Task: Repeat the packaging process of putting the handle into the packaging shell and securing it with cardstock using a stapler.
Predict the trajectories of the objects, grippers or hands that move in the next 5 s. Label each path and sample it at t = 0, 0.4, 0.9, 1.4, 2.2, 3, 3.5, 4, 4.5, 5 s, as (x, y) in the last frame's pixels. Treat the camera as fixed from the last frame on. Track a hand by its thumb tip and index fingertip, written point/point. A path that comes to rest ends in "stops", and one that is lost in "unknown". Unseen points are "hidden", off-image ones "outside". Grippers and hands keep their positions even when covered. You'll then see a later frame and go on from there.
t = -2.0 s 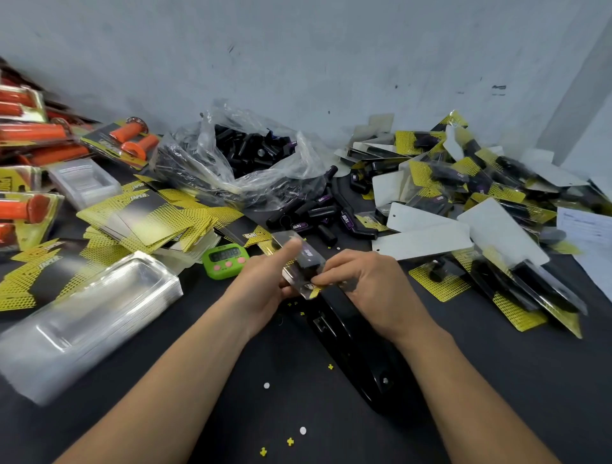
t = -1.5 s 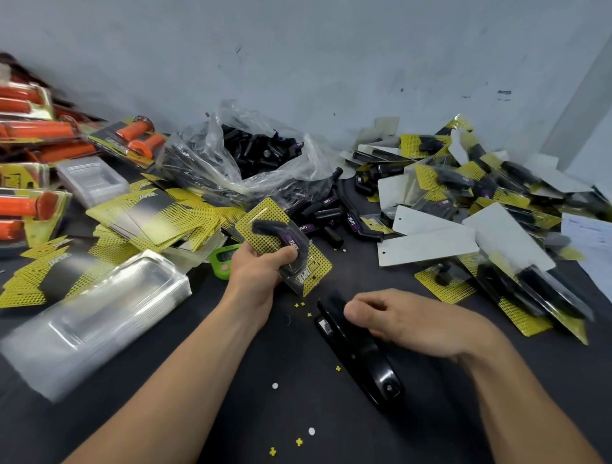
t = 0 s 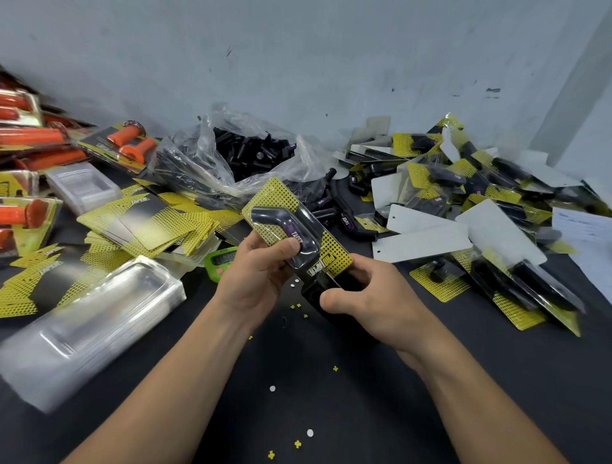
black stapler: (341, 304) (348, 308) (349, 312) (368, 298) hidden (374, 306) stops
packaged black handle on yellow card: (296, 232) (298, 234) (302, 233) (281, 243) (303, 269) (369, 219) (424, 217) stops
clear plastic shell: hidden hidden hidden hidden hidden hidden hidden hidden (35, 180) (242, 274)
black angled handle: hidden hidden hidden hidden hidden hidden hidden hidden (295, 218) (298, 237)
stack of clear plastic shells: (93, 331) (93, 331) (93, 331) (93, 331) (93, 331) (93, 331) (93, 331) (106, 327) (93, 326) (93, 326)
left hand: (301, 247)/(299, 225) (302, 248)/(302, 227) (306, 248)/(306, 226) (287, 240)/(269, 232) (279, 231)/(299, 235) (274, 231)/(293, 235) (256, 221)/(269, 215) (106, 296)/(119, 276) (65, 217)/(61, 216) (224, 256)/(200, 263)
right hand: (321, 300)/(318, 276) (329, 285)/(324, 278) (331, 271)/(340, 281) (349, 258)/(357, 291) (331, 289)/(330, 296) (391, 237)/(386, 255) (375, 250)/(362, 251) (276, 270)/(286, 226) (283, 250)/(287, 220) (305, 255)/(299, 234)

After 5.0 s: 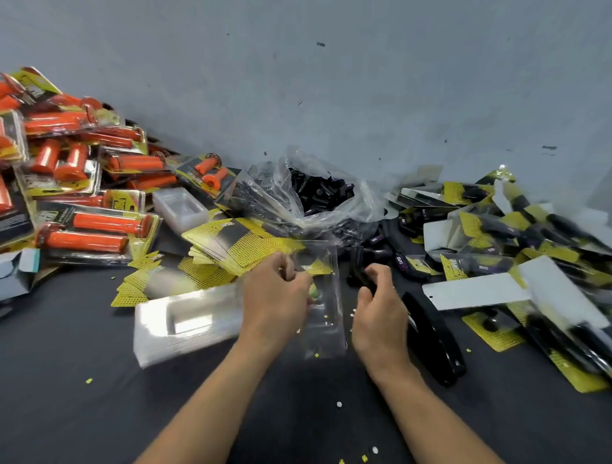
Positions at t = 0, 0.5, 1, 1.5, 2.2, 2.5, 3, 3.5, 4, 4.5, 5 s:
clear plastic shell: (318, 299) (358, 304) (352, 316) (366, 307) (349, 292) (360, 334) (362, 336) (328, 286) (349, 276) (350, 291) (352, 281)
black angled handle: (361, 272) (396, 296) (371, 303) (366, 298) (354, 290) hidden hidden hidden hidden (343, 290) (348, 283)
yellow and black backing card with white back: hidden hidden hidden hidden hidden hidden (312, 271) (372, 317) (365, 333) (365, 364) (357, 351)
left hand: (302, 281)/(287, 286) (344, 288)/(343, 291) (339, 281)/(340, 280) (358, 316)/(364, 286) (343, 290)/(352, 290) (327, 296)/(335, 295) (333, 298)/(342, 305) (329, 286)/(341, 285) (332, 283)/(342, 283) (335, 285)/(343, 275) (331, 284)/(343, 275)
right hand: (367, 289)/(363, 269) (418, 293)/(403, 289) (387, 301)/(385, 296) (358, 312)/(375, 344) (359, 293)/(349, 272) (323, 270)/(304, 256) (325, 263)/(317, 256) (381, 361)/(397, 309) (375, 345)/(376, 340) (372, 380)/(351, 351) (352, 332)/(349, 357)

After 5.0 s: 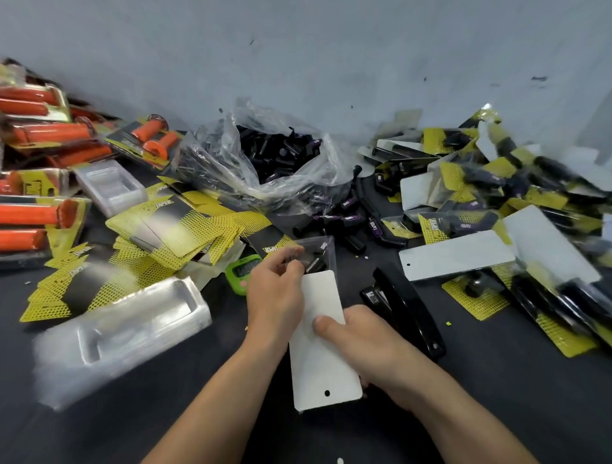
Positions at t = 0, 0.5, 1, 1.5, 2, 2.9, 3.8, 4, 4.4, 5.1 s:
clear plastic shell: (318, 256) (329, 245) (322, 253) (330, 247) (331, 246) (335, 236) (315, 234) (311, 232) (307, 252) (300, 287)
black angled handle: (314, 260) (327, 250) (318, 256) (325, 253) (327, 252) (331, 242) hidden hidden hidden (302, 281)
yellow and black backing card with white back: (323, 340) (339, 322) (341, 358) (345, 332) (347, 331) (343, 320) (324, 309) (319, 300) (315, 294) (300, 287)
left hand: (294, 262)/(306, 252) (304, 256)/(310, 258) (300, 259)/(306, 264) (306, 261)/(312, 257) (301, 269)/(309, 261) (321, 290)/(319, 274) (312, 258)/(301, 242) (306, 254)/(295, 249) (292, 243)/(281, 256) (310, 270)/(315, 249)
right hand: (317, 319)/(314, 348) (336, 309)/(327, 305) (331, 351)/(320, 304) (342, 324)/(327, 310) (345, 320)/(331, 315) (338, 293)/(333, 305) (330, 334)/(319, 326) (328, 316)/(325, 339) (324, 343)/(327, 352) (302, 344)/(335, 331)

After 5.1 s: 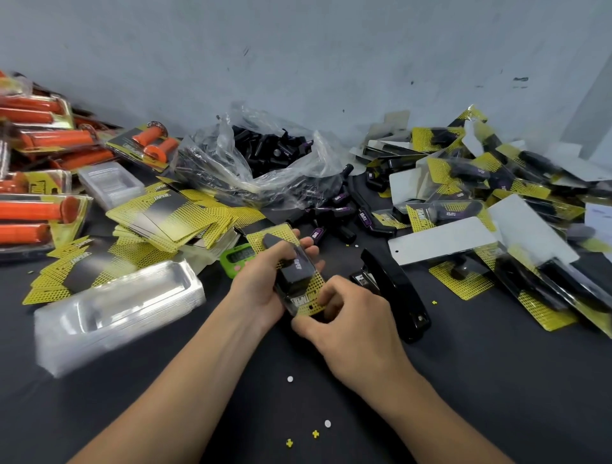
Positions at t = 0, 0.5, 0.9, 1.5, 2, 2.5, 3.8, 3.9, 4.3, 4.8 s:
black stapler: (395, 295) (395, 295) (395, 295) (395, 295) (395, 295) (365, 286) (338, 322) stops
clear plastic shell: (290, 271) (315, 260) (330, 247) (331, 253) (304, 260) (291, 255) (298, 230) stops
black angled handle: (292, 265) (313, 248) (328, 239) (327, 244) (301, 251) (288, 247) (290, 228) stops
yellow and black backing card with white back: (290, 271) (315, 260) (330, 245) (331, 252) (305, 259) (291, 254) (299, 228) stops
left hand: (300, 256)/(305, 237) (311, 243)/(315, 240) (310, 245)/(319, 243) (314, 240)/(324, 233) (316, 257)/(299, 243) (304, 253)/(299, 242) (293, 233)/(304, 220) (295, 233)/(306, 220) (303, 235)/(311, 222) (301, 236)/(310, 224)
right hand: (291, 321)/(322, 309) (323, 296)/(318, 299) (330, 285)/(325, 281) (330, 293)/(323, 279) (419, 236)/(410, 245) (328, 286)/(355, 271) (315, 298)/(328, 275) (316, 296)/(328, 275) (313, 292)/(330, 276) (313, 291)/(329, 276)

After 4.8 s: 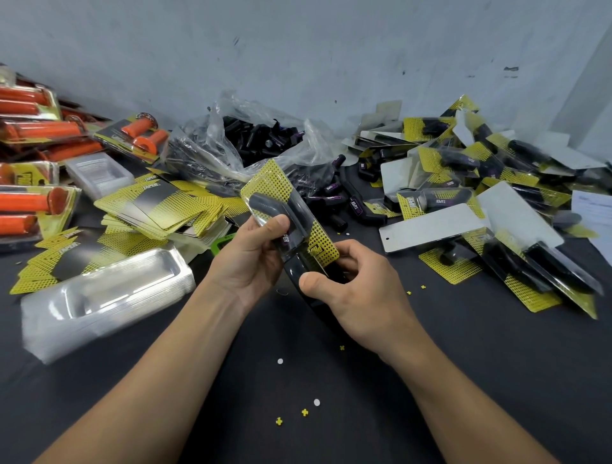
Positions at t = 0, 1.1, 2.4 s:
black stapler: (321, 300) (352, 287) (366, 291)
clear plastic shell: (289, 217) (280, 229) (319, 232)
black angled handle: (281, 213) (278, 226) (312, 234)
yellow and black backing card with white back: (290, 215) (280, 228) (321, 232)
left hand: (290, 222)/(299, 210) (289, 224)/(291, 212) (264, 217)/(272, 202)
right hand: (302, 275)/(318, 261) (336, 250)/(335, 269) (356, 237)/(356, 254)

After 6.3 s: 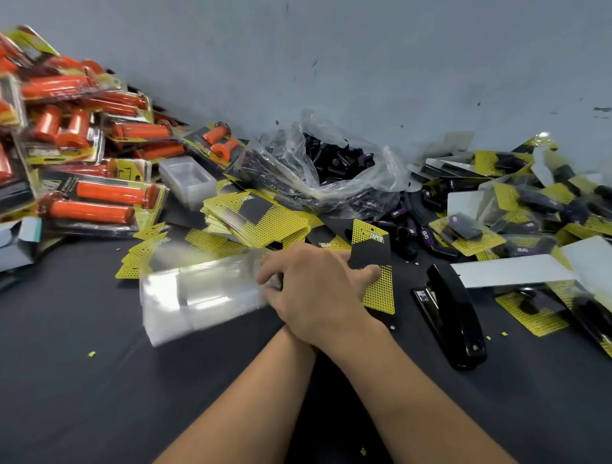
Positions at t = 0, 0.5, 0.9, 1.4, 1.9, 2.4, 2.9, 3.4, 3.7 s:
yellow and black backing card with white back: hidden (360, 248) (340, 219) (472, 228) (478, 248) (435, 295) (438, 326) stops
clear plastic shell: (215, 287) (398, 193) (366, 291) (384, 297) (368, 280) (347, 274) (350, 272) (364, 275) (369, 297)
black angled handle: hidden hidden (390, 246) (390, 246) (390, 246) (390, 246) (396, 249) (403, 253) (401, 264)
right hand: (249, 343)/(264, 317) (389, 221)/(387, 234) (359, 280)/(372, 290) (449, 251)/(457, 238) (457, 256)/(456, 257) (424, 279)/(431, 299) (392, 245)/(379, 248) (410, 244)/(404, 215) (404, 256)/(405, 224)

